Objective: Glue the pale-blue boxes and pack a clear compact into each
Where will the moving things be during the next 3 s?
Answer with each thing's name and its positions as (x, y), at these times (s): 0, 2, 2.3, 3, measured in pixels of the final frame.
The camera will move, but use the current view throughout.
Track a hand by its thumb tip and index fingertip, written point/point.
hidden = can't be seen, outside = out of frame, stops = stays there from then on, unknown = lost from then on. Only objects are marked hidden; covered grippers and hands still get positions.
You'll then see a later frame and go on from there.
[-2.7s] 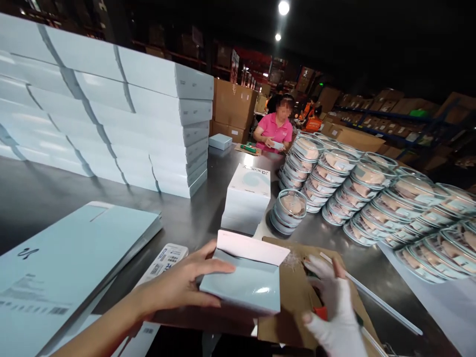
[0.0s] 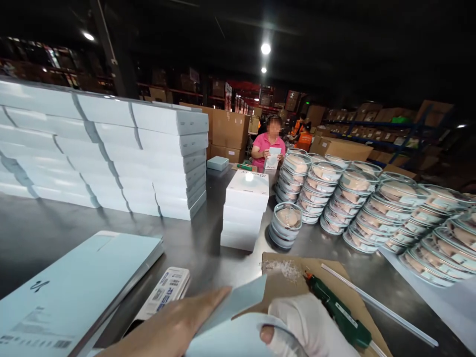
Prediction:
pale-blue box: (234, 322) (228, 329) (231, 328) (234, 351)
green hot glue gun: (336, 309) hidden hidden (332, 319)
left hand: outside/(234, 283) (222, 353)/(227, 310) outside/(228, 315) outside/(213, 325)

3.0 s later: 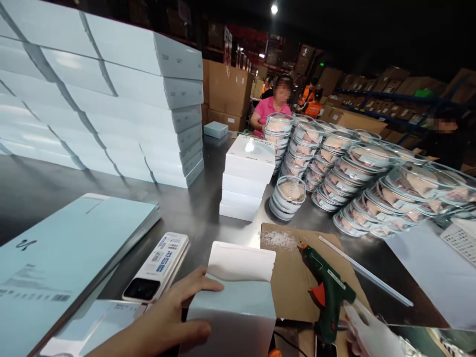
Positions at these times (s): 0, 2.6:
pale-blue box: (234, 307) (249, 266)
green hot glue gun: (329, 285) (311, 271)
clear round compact: (290, 193) (254, 252)
left hand: (203, 324)/(214, 286) (213, 299)/(224, 237)
right hand: (335, 288)/(327, 284) (293, 266)/(297, 241)

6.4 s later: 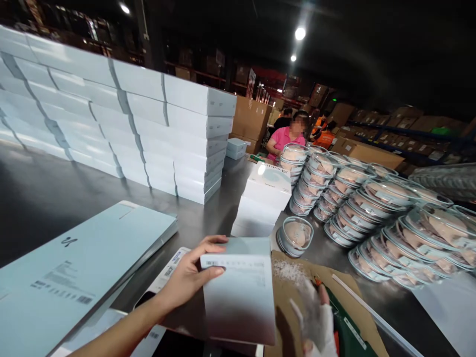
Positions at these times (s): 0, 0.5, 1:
pale-blue box: (238, 288) (289, 168) (278, 161)
pale-blue box: hidden (53, 261) (87, 263)
left hand: (226, 267)/(228, 257) (150, 221)/(150, 210) (79, 216)/(48, 220)
right hand: (285, 322)/(316, 289) (286, 199)/(303, 176) (275, 255)/(276, 241)

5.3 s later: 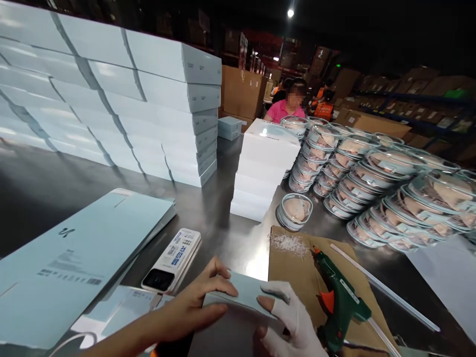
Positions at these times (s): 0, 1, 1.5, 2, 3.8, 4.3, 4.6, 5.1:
pale-blue box: (238, 317) (223, 272) (256, 264) (254, 267) (264, 257) (254, 263) (252, 270) (249, 275)
green hot glue gun: (338, 295) (338, 295) (338, 295) (338, 295) hidden (359, 284) (355, 288) (342, 299)
clear round compact: (295, 211) (295, 210) (279, 229) (252, 263) hidden hidden hidden hidden
left hand: (225, 306)/(232, 297) (186, 282)/(200, 265) (223, 285)/(232, 236) (228, 298)/(233, 231) (253, 276)/(261, 243) (237, 269)/(245, 239) (223, 292)/(241, 255) (226, 284)/(229, 249)
right hand: (267, 330)/(265, 299) (291, 213)/(295, 207) unknown

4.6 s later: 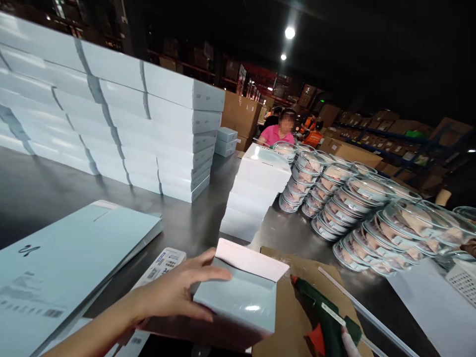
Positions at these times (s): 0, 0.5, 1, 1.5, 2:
pale-blue box: (239, 296) (237, 301) (225, 289) (250, 196) (265, 136)
green hot glue gun: (337, 311) (325, 320) (325, 320) (325, 320) hidden
left hand: (208, 322)/(229, 279) (212, 312)/(219, 272) (210, 276)/(213, 267) (196, 260)/(202, 255) (123, 257)/(134, 256)

